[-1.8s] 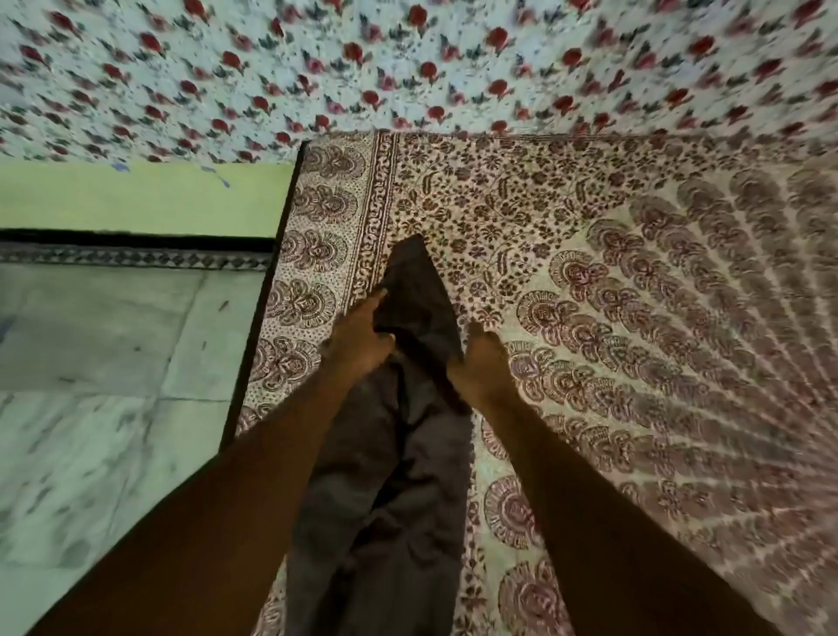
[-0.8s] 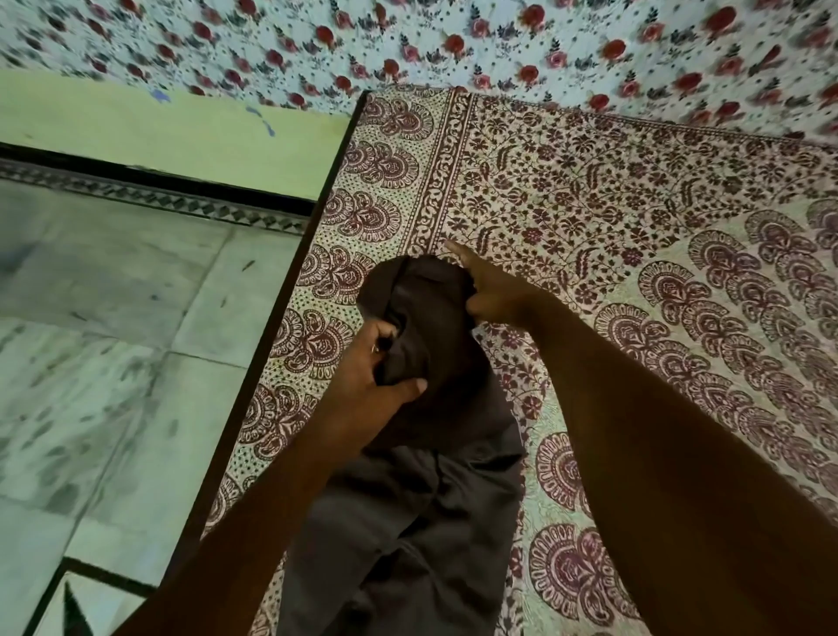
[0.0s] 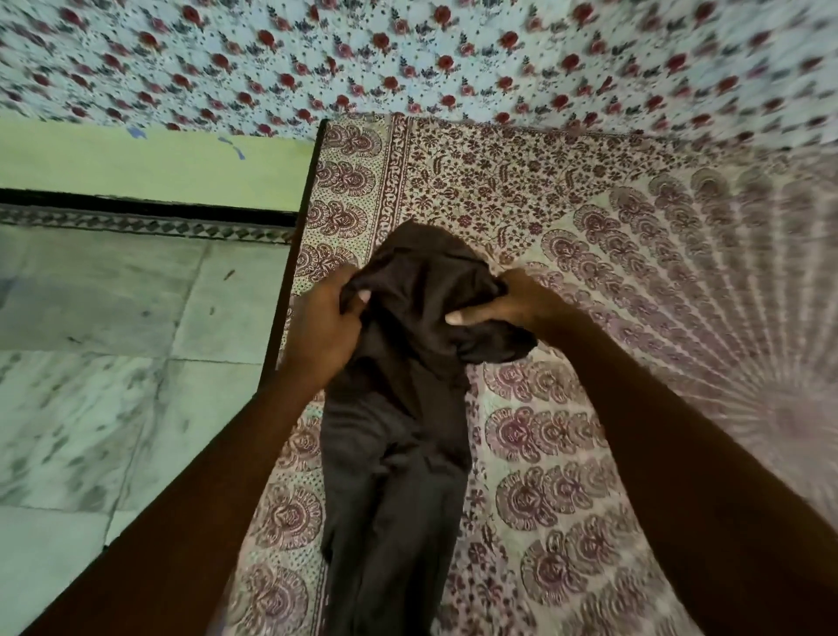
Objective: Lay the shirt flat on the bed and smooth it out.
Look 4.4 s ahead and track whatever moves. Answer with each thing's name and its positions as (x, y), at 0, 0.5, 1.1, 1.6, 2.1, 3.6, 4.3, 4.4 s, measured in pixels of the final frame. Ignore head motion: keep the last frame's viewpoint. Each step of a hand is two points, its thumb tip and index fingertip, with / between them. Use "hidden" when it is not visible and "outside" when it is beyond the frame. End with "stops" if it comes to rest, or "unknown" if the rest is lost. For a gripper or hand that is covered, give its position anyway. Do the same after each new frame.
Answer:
dark brown long-sleeved shirt: (403, 407) outside hidden hidden outside (653, 418) (656, 425) (648, 425)
left hand: (365, 290)/(362, 273) (573, 284)/(507, 330) unknown
right hand: (452, 325)/(459, 303) outside unknown

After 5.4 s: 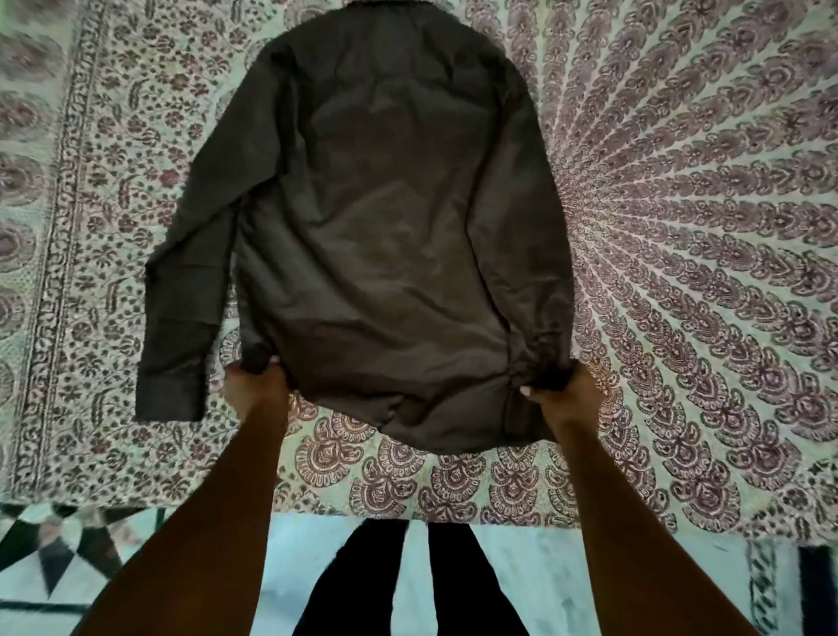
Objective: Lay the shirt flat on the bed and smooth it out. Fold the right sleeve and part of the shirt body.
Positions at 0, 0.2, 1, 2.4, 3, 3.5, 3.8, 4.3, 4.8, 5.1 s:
dark brown long-sleeved shirt: (386, 229) (383, 228) (365, 246) (382, 237) (391, 234) (396, 220) (417, 201) (479, 113) (485, 124) (470, 148)
left hand: (270, 366)/(254, 366) (256, 354)/(243, 356) (247, 401)/(239, 388) (409, 458)/(413, 431) (462, 327)/(464, 305) (510, 252)/(492, 246) (498, 235)/(495, 224) (522, 211)/(506, 216) (546, 100)/(567, 68) (584, 100)/(598, 77)
right hand: (519, 389)/(549, 374) (540, 390)/(548, 377) (534, 423)/(540, 431) (533, 367)/(581, 341) (552, 289)/(565, 281) (545, 248)/(565, 247) (606, 220)/(602, 228) (720, 100)/(732, 83) (683, 103)/(714, 97) (719, 92)/(738, 100)

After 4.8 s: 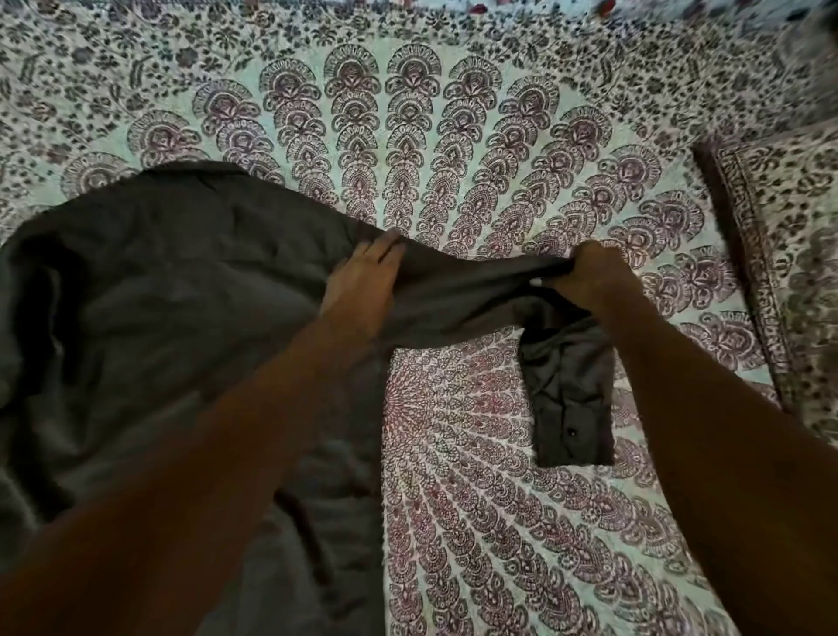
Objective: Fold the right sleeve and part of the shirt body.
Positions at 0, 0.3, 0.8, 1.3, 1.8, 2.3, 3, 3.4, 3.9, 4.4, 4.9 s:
dark brown long-sleeved shirt: (196, 426) (196, 416) (203, 392) (235, 386) (265, 383) (294, 378) (215, 393) stops
left hand: (379, 282)/(401, 245) (431, 273)/(444, 245) (426, 265)/(425, 242) (435, 264)/(427, 245) (562, 316)/(553, 280) (575, 317)/(562, 276) (571, 331)/(559, 278) (571, 331)/(563, 275) (517, 301)/(495, 258) (417, 278)/(392, 247) (390, 267)/(369, 222)
right hand: (535, 285)/(571, 273) (573, 273)/(597, 278) (600, 287)/(620, 296) (668, 332)/(682, 310) (712, 330)/(727, 296) (749, 297)/(769, 263) (636, 334)/(669, 300) (618, 313)/(637, 281) (592, 331)/(614, 293) (479, 313)/(490, 273) (420, 291)/(420, 254)

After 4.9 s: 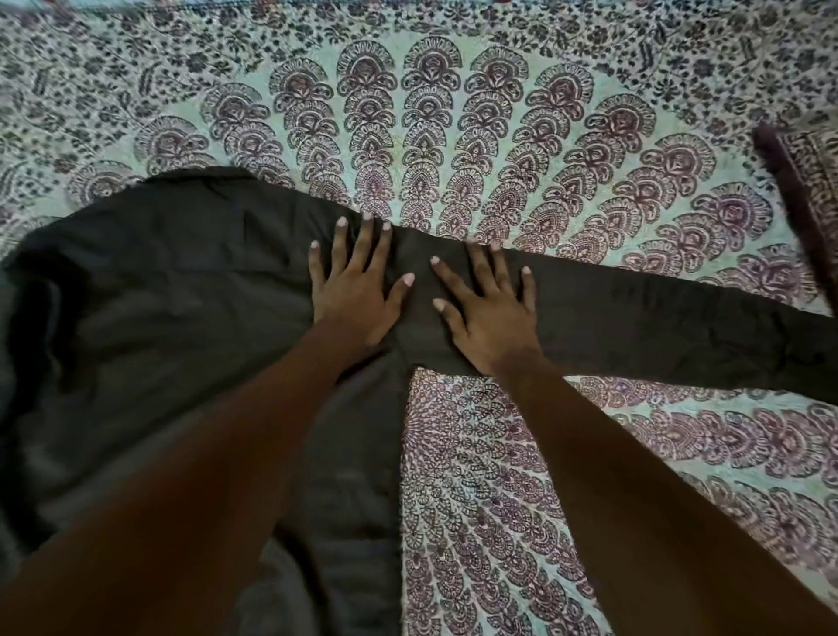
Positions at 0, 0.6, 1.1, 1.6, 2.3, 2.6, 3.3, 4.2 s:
dark brown long-sleeved shirt: (196, 420) (196, 420) (321, 400) (215, 425) (215, 425) (215, 425) (215, 425) (204, 461)
left hand: (406, 274)/(383, 225) (540, 324)/(520, 271) (637, 350)/(623, 294) (615, 346)/(601, 300) (407, 388)/(388, 343) (328, 421)/(313, 371) (311, 623)/(293, 524) outside
right hand: (441, 301)/(440, 260) (625, 326)/(649, 287) (813, 363)/(829, 377) (725, 360)/(757, 324) (514, 362)/(557, 330) (372, 405)/(381, 344) (360, 573)/(385, 501) outside

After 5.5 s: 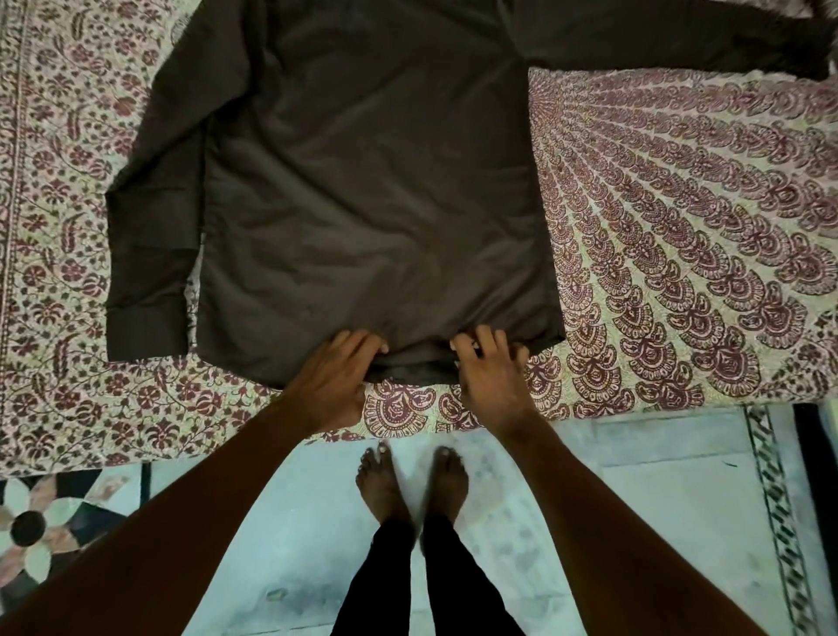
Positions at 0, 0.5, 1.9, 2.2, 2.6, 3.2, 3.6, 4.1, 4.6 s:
left hand: (357, 393)/(382, 355) (386, 403)/(378, 376) (379, 335)/(369, 298) (363, 331)/(352, 284) (328, 305)/(307, 264) (273, 301)/(246, 266) (265, 223)/(260, 195) (258, 175)/(254, 153) (240, 100)/(226, 86)
right hand: (472, 386)/(460, 354) (423, 388)/(439, 352) (444, 317)/(487, 279) (481, 322)/(522, 291) (386, 290)/(412, 243) (325, 266)/(345, 212) (317, 267)/(319, 213) (319, 169)/(338, 123) (296, 148)/(312, 105)

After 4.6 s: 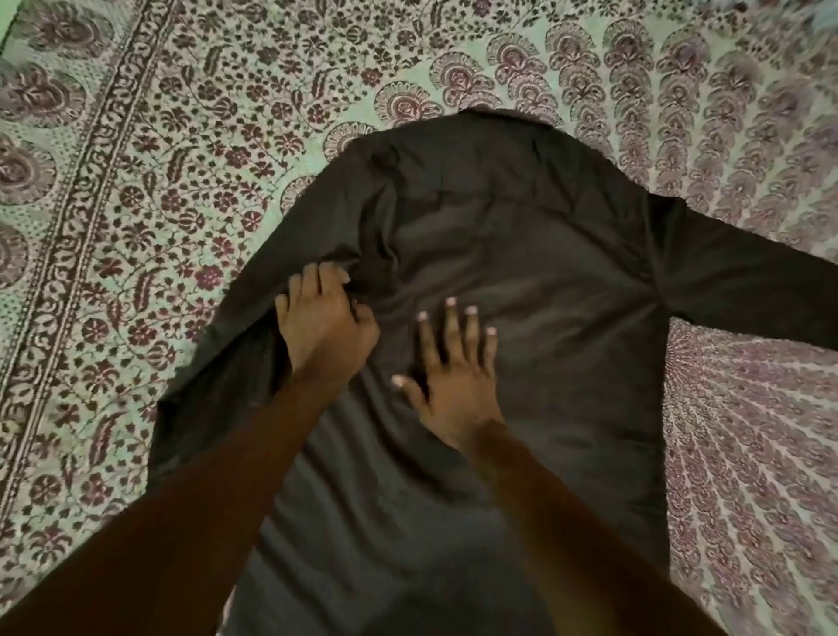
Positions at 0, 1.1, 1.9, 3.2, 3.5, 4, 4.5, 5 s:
dark brown long-sleeved shirt: (478, 380) (464, 366) (464, 366) (464, 366) (464, 366) (464, 366) (464, 366) (498, 387)
left hand: (352, 316)/(338, 291) (413, 314)/(417, 269) (347, 525)/(354, 448) (416, 555)/(434, 483) (390, 613)/(406, 537) outside/(362, 590) outside/(311, 594) (188, 600)/(217, 556)
right hand: (400, 373)/(427, 318) (492, 360)/(524, 312) (542, 485)/(604, 483) (559, 567)/(620, 562) (436, 527)/(491, 485) (453, 625)/(519, 593) outside (298, 582)/(350, 526)

